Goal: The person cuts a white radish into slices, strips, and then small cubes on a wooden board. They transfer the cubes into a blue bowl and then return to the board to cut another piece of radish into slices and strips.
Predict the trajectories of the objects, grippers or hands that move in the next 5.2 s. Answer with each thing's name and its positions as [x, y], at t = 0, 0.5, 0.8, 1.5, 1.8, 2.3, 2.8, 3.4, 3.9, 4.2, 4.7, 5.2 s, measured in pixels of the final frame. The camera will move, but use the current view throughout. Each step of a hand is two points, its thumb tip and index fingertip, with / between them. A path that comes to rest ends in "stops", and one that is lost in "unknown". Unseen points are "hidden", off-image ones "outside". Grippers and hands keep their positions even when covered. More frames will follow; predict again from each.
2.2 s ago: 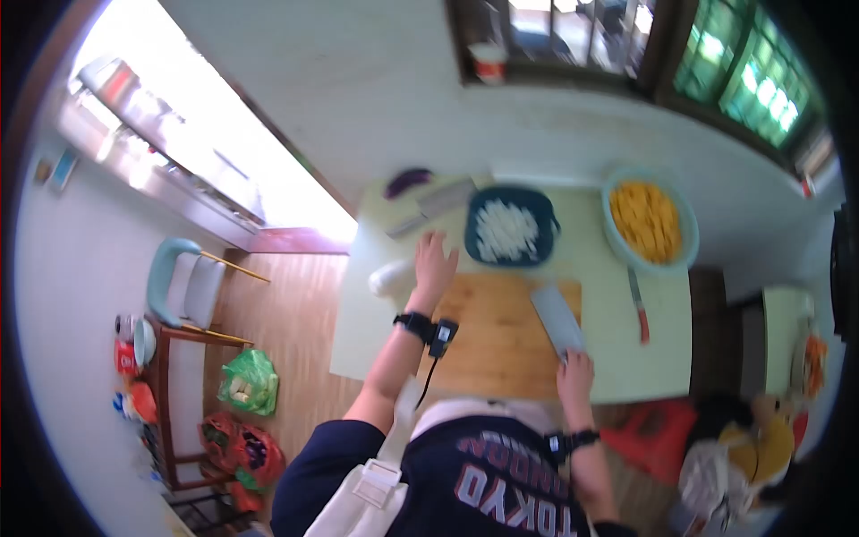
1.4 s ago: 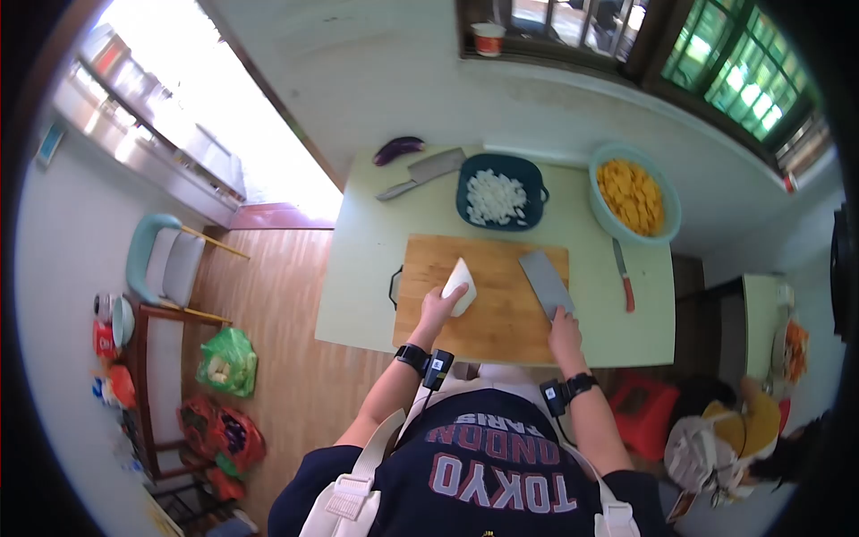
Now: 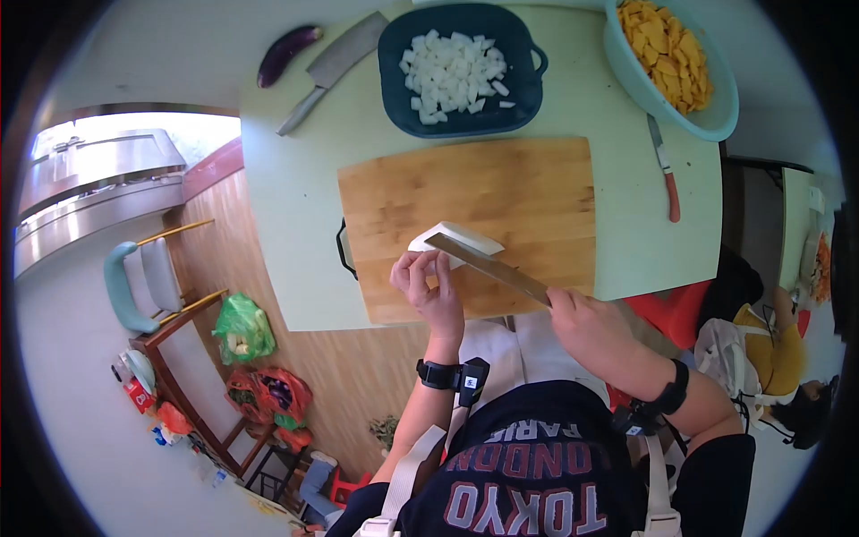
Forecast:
steel cleaver: [489, 266] [484, 271] [484, 267] [459, 254] [450, 248] [481, 251] [488, 248] [537, 246] [559, 247] [556, 257] [487, 258] [476, 251]
large peeled white radish piece: [448, 246] [444, 239] [444, 238] [443, 237] [444, 236] [450, 242] [410, 253] [305, 206] stops
white radish slice: hidden hidden hidden hidden hidden hidden [479, 221] [479, 221] [486, 252] [472, 250] [467, 235] [463, 232]
left hand: [442, 257]/[435, 256] [446, 253]/[434, 257] [446, 252]/[436, 259] [452, 254]/[439, 262] [445, 252]/[439, 262] [448, 246]/[439, 252] [419, 269]/[382, 241] [427, 202]/[425, 175] [472, 256]/[482, 243] [459, 279]/[460, 265] [459, 251]/[463, 231] [457, 251]/[461, 232]
right hand: [563, 314]/[562, 302] [563, 316]/[560, 302] [563, 316]/[562, 306] [538, 296]/[536, 285] [524, 280]/[523, 269] [540, 285]/[538, 273] [542, 277]/[545, 270] [577, 297]/[586, 296] [589, 302]/[595, 304] [574, 302]/[583, 304] [534, 305]/[544, 297] [527, 300]/[533, 296]

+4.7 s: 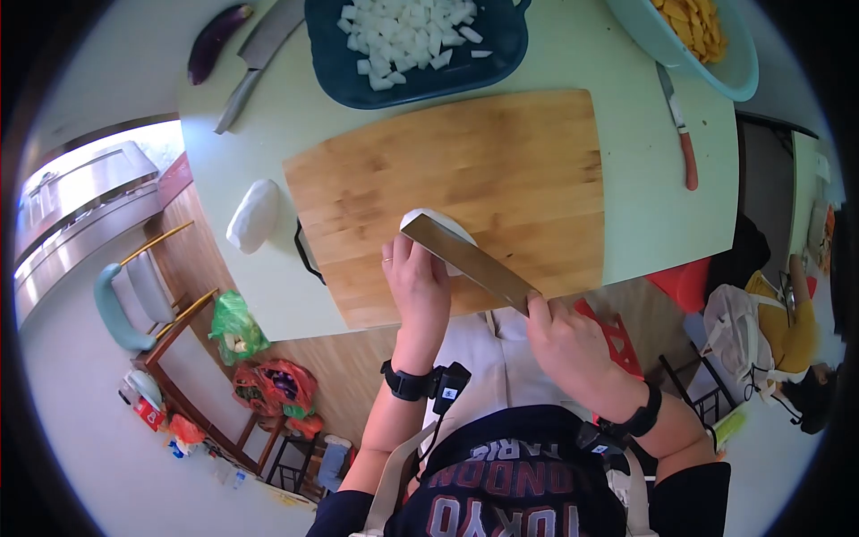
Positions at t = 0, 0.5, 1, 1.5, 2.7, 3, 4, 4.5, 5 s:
steel cleaver: [468, 260] [454, 250] [463, 214] [466, 267] [469, 269] [466, 266] [455, 263] [459, 261] [435, 237]
left hand: [433, 253]/[435, 229] [431, 253]/[433, 230] [430, 245]/[431, 237] [425, 254]/[430, 236] [424, 254]/[428, 227] [423, 256]/[428, 227] [416, 257]/[421, 231] [418, 252]/[417, 228] [421, 247]/[420, 238]
right hand: [530, 317]/[541, 307] [521, 308]/[529, 305] [520, 261]/[535, 262] [533, 324]/[540, 320] [531, 321]/[534, 313] [529, 317]/[532, 310] [521, 319]/[523, 297] [519, 318]/[526, 310] [492, 286]/[502, 284]

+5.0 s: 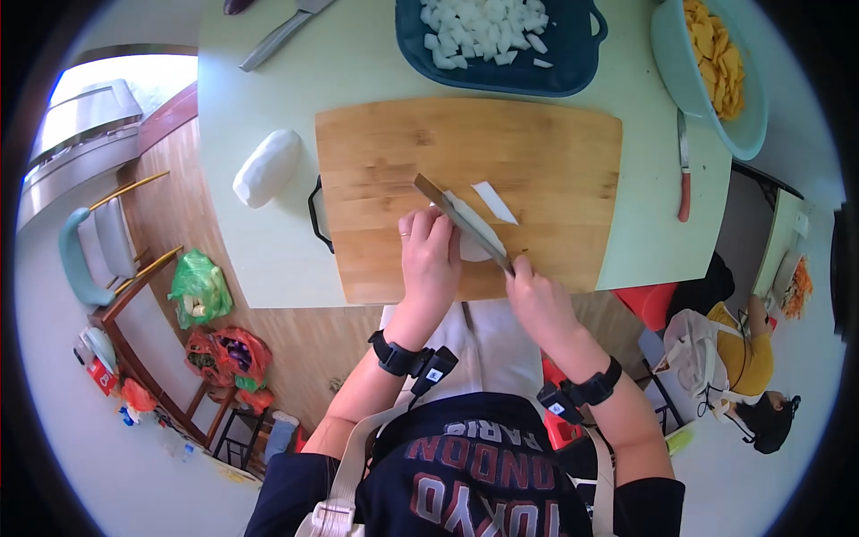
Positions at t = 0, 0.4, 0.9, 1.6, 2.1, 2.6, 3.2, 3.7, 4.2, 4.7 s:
steel cleaver: [462, 222] [498, 220] [492, 252] [532, 277] [473, 273] [471, 267] [441, 234] [473, 231] [461, 263] [463, 261]
white radish slice: [466, 234] [463, 234] [452, 240] [452, 240] [457, 246] stops
white radish strip: hidden [494, 195] [514, 229] [516, 217] stops
left hand: [451, 229]/[455, 220] [451, 231]/[452, 227] [385, 221]/[382, 207] [404, 212]/[399, 199] [434, 247]/[439, 236] [432, 245]/[441, 225] [434, 244]/[441, 236] stops
right hand: [510, 276]/[520, 275] [541, 281]/[537, 262] [556, 305]/[563, 268] [562, 342]/[567, 333] [525, 339]/[527, 323] [526, 326]/[529, 327] [502, 295]/[504, 292] [525, 291]/[521, 263] [511, 325]/[517, 319] [511, 318]/[521, 322]

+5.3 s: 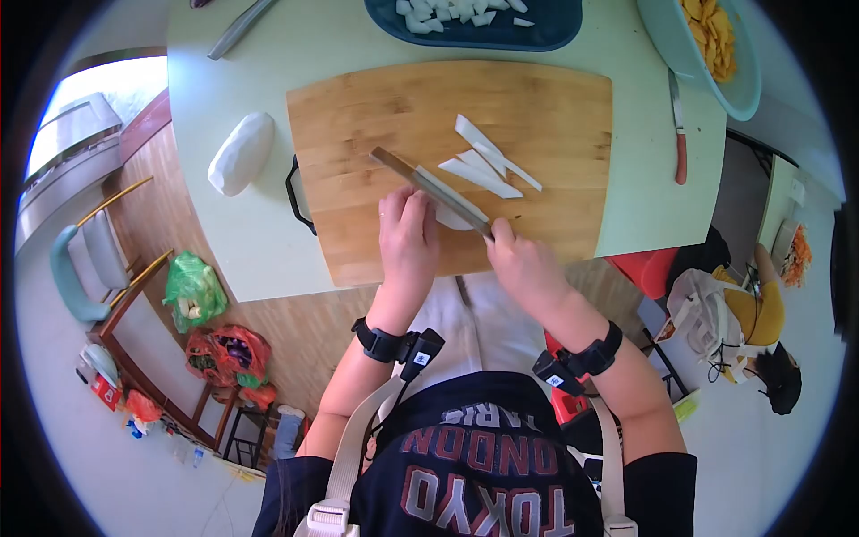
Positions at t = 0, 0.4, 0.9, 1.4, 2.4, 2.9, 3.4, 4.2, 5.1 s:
steel cleaver: [431, 191] [462, 174] [474, 204] [459, 224] [452, 182] [457, 231] [453, 227] [443, 182] [459, 239]
left hand: [428, 207]/[431, 197] [430, 206]/[432, 200] [433, 215]/[434, 210] [428, 217]/[433, 196] [436, 213]/[436, 207] [435, 225]/[434, 214] [430, 221]/[432, 208] [436, 219]/[434, 215] [427, 223]/[426, 213]
right hand: [489, 243]/[502, 241] [515, 235]/[508, 205] [525, 269]/[532, 238] [514, 284]/[528, 281] [495, 254]/[499, 246] [513, 294]/[520, 284] [505, 285]/[520, 284] [497, 244]/[492, 229] [504, 294]/[519, 292]

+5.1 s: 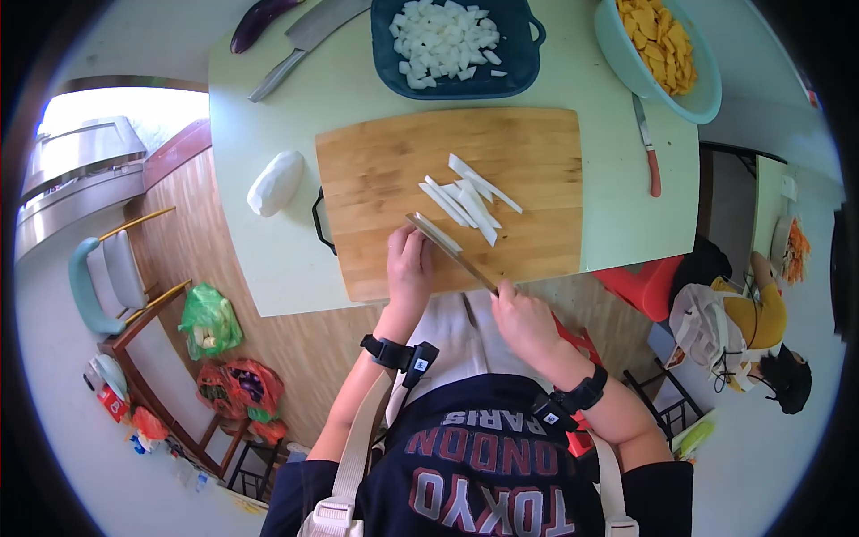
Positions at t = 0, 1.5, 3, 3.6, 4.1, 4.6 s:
steel cleaver: [452, 254] [540, 212] [569, 188] [541, 188] [552, 190] [521, 171]
white radish strip: [495, 192] [495, 192] [504, 178] stops
bunch of white radish strips: [462, 205] [472, 220] [396, 220] stops
left hand: [427, 242]/[425, 233] [458, 247]/[472, 201] [508, 169]/[505, 156] [508, 192]/[501, 174] [502, 200]/[498, 180] [499, 200]/[495, 183]
right hand: [492, 299]/[505, 297] [556, 275]/[557, 264] [586, 244]/[590, 235] [580, 235]/[583, 229] [595, 241]/[597, 234] [565, 216]/[570, 213]

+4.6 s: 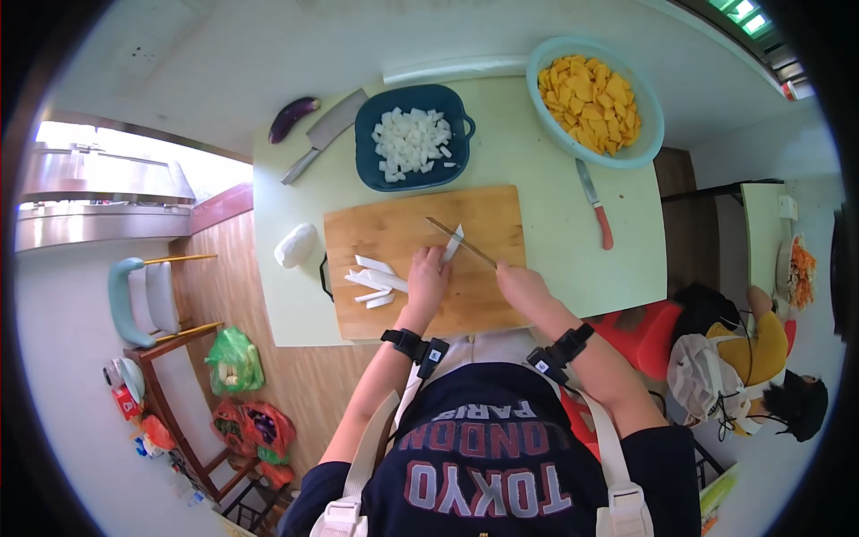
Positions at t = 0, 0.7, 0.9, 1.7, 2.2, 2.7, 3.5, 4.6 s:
steel cleaver: [462, 242] [471, 257] [466, 253] [470, 268] [470, 267] [467, 276] [463, 285] [476, 271]
white radish strip: [452, 244] [449, 251] [450, 250] [449, 255] [446, 261] [446, 260] hidden hidden
left hand: [447, 265]/[443, 252] [444, 270]/[439, 263] [443, 270]/[439, 265] [444, 268]/[444, 260] [440, 275]/[436, 268] [440, 272]/[436, 268] [389, 294]/[394, 281] [429, 279]/[427, 269]
right hand: [500, 275]/[506, 273] [514, 292]/[515, 285] [503, 280]/[506, 277] [514, 300]/[515, 296] [510, 299]/[515, 297] [511, 310]/[512, 305] [497, 311]/[506, 311] [510, 310]/[511, 306]

